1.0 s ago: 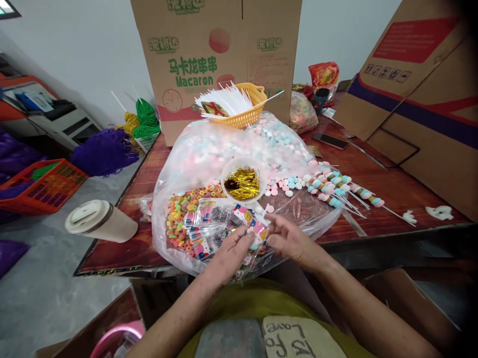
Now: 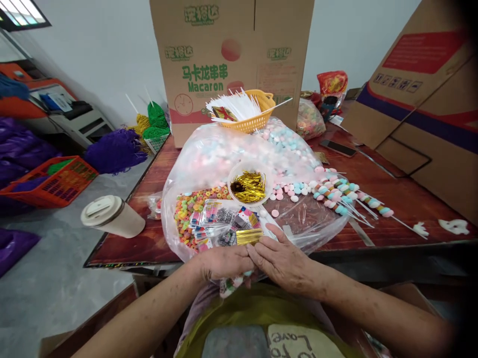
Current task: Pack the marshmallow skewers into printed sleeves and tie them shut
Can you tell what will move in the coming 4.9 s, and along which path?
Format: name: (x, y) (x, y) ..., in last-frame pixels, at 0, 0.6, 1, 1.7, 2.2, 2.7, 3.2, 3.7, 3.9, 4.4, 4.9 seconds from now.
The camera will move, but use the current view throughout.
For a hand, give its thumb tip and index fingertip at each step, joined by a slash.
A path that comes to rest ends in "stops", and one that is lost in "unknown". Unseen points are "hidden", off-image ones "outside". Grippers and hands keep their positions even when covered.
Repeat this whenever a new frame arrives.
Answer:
pastel marshmallow skewer: (236, 280) (234, 238) (216, 240) (235, 242) (241, 255) (241, 265) (256, 244) (234, 272) (251, 213) (312, 247) hidden
clear printed sleeve: (235, 282) (234, 238) (216, 240) (235, 242) (241, 253) (241, 265) (256, 244) (234, 272) (251, 213) (312, 247) hidden
gold twist tie: hidden hidden hidden (260, 214) (244, 226) (244, 232) (253, 226) (242, 237) (242, 241) (303, 277) hidden
left hand: (267, 265)/(255, 271) (238, 244)/(241, 242) (221, 215)/(222, 218) (244, 218)/(244, 222) unknown
right hand: (261, 263)/(247, 255) (251, 233)/(257, 240) (248, 194)/(248, 199) (261, 217)/(253, 221) (252, 231)/(251, 205) (254, 241)/(258, 253) (252, 241)/(253, 253) (242, 239)/(250, 256) (250, 244)/(249, 253) (308, 241)/(301, 240) (378, 270)/(378, 259)

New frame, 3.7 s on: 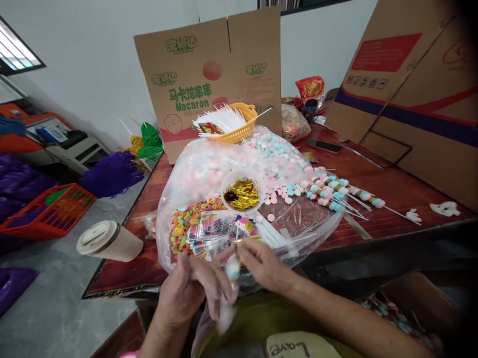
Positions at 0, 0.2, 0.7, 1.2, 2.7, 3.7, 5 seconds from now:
pastel marshmallow skewer: (230, 286) (243, 224) (308, 251) hidden hidden hidden hidden
clear printed sleeve: (230, 286) (243, 224) (308, 251) hidden hidden hidden hidden
gold twist tie: (236, 249) (236, 253) (303, 283) hidden hidden hidden hidden
clear printed sleeve: hidden hidden hidden hidden (252, 234) (248, 210) (249, 211)
pastel marshmallow skewer: hidden hidden hidden hidden hidden (335, 194) (288, 199)
left hand: (207, 250)/(230, 285) (231, 253)/(249, 265) (301, 287)/(285, 283) (234, 220)/(236, 222) (260, 227)/(257, 230) (244, 207)/(248, 214) (241, 212)/(247, 212)
right hand: (235, 251)/(245, 267) (244, 255)/(245, 265) (303, 245)/(297, 245) (377, 268)/(375, 256) (262, 220)/(266, 227) (333, 197)/(332, 203) (316, 205)/(302, 195)

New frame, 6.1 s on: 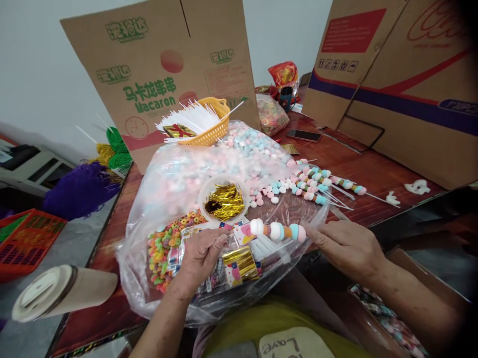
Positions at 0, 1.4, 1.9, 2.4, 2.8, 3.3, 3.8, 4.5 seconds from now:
clear printed sleeve: (233, 239) (243, 262) (241, 263) (238, 264) (242, 266) (241, 270) (238, 263) (240, 265)
pastel marshmallow skewer: (278, 232) (265, 253) (264, 262) (266, 260) (262, 263) (258, 263) (259, 260) (262, 265)
left hand: (224, 238)/(232, 239) (261, 276)/(254, 263) (265, 278)/(255, 265) (253, 283)/(253, 267) (259, 296)/(256, 279) (259, 308)/(260, 265) (249, 274)/(241, 259) (257, 285)/(247, 264)
right hand: (319, 235)/(299, 228) (295, 244)/(287, 247) (291, 254)/(285, 256) (300, 254)/(288, 252) (294, 257)/(281, 251) (283, 257)/(274, 252) (296, 252)/(284, 256) (292, 261)/(283, 257)

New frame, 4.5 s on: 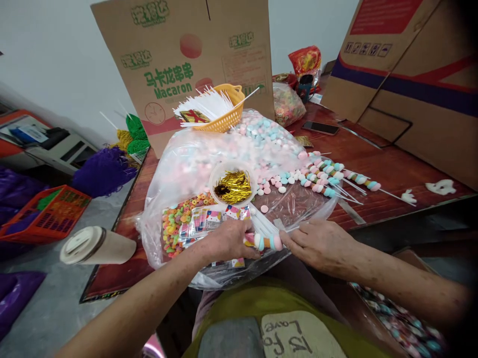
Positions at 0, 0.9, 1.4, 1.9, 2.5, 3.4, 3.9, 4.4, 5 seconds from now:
clear printed sleeve: (243, 241) (236, 242) (232, 243) (235, 247) (236, 245) (236, 236) (236, 232) (228, 248) (235, 242)
pastel marshmallow skewer: (264, 242) (259, 241) (251, 235) (252, 239) (251, 241) (253, 241) (246, 228) (254, 241) (248, 240)
left hand: (258, 258)/(250, 240) (265, 269)/(264, 226) (242, 258)/(249, 250) (241, 279)/(257, 252) (248, 265)/(253, 252) (263, 269)/(260, 244) (248, 255)/(241, 206) (231, 268)/(237, 259) (246, 254)/(244, 245)
right hand: (293, 240)/(284, 237) (281, 232)/(287, 239) (288, 222)/(289, 229) (289, 219)/(290, 224) (293, 228)/(295, 238) (284, 232)/(285, 239) (282, 223)/(282, 229) (296, 227)/(295, 234) (286, 237)/(289, 247)

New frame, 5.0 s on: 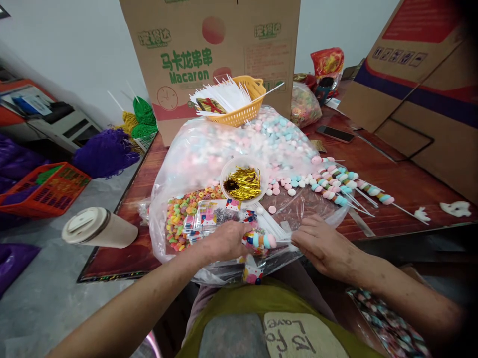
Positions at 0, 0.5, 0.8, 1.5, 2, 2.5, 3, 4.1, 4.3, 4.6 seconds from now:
clear printed sleeve: (243, 240) (243, 244) (238, 240) (232, 239) (239, 234) (240, 242) (222, 198) (218, 211) (224, 216) (219, 211)
pastel marshmallow skewer: (258, 240) (257, 241) (256, 241) (256, 241) (256, 235) (253, 242) (252, 220) (234, 227) (239, 227) (235, 224)
left hand: (255, 254)/(252, 244) (258, 273)/(261, 246) (250, 272)/(247, 259) (233, 272)/(248, 253) (249, 249)/(243, 238) (249, 261)/(250, 253) (217, 205)/(216, 201) (207, 195)/(228, 196) (218, 200)/(237, 204) (215, 197)/(221, 189)
right hand: (300, 242)/(302, 252) (293, 235)/(296, 246) (305, 236)/(298, 243) (303, 242)/(295, 245) (297, 237)/(296, 246) (292, 239)/(291, 248) (277, 240)/(278, 255) (256, 254)/(258, 267) (257, 249)/(257, 259) (259, 248)/(263, 263)

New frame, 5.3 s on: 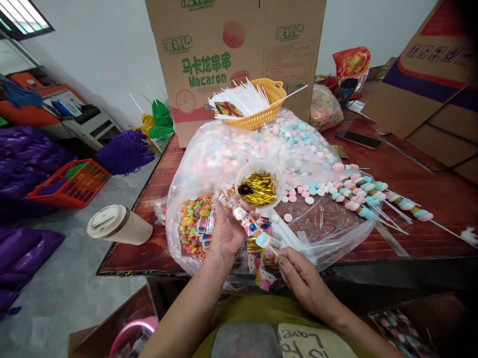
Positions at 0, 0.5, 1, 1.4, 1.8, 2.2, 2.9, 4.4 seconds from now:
clear printed sleeve: (238, 213) (243, 214) (245, 220) (241, 221) (260, 247) (264, 259) (267, 264) (238, 254)
pastel marshmallow skewer: (252, 227) (251, 224) (251, 226) (247, 224) (266, 247) (269, 260) (270, 261) (238, 248)
left hand: (215, 197)/(240, 199) (261, 215)/(266, 219) (258, 211)/(266, 226) (282, 256)/(266, 268) (283, 268)/(274, 257) (277, 257)/(288, 263) (275, 280)/(277, 280) (253, 263)/(247, 252)
right hand: (279, 259)/(281, 272) (274, 251)/(277, 265) (271, 248)/(274, 262) (281, 241)/(279, 248) (287, 247)/(289, 253) (302, 244)/(301, 251) (313, 245)/(311, 255) (250, 191)/(242, 190)

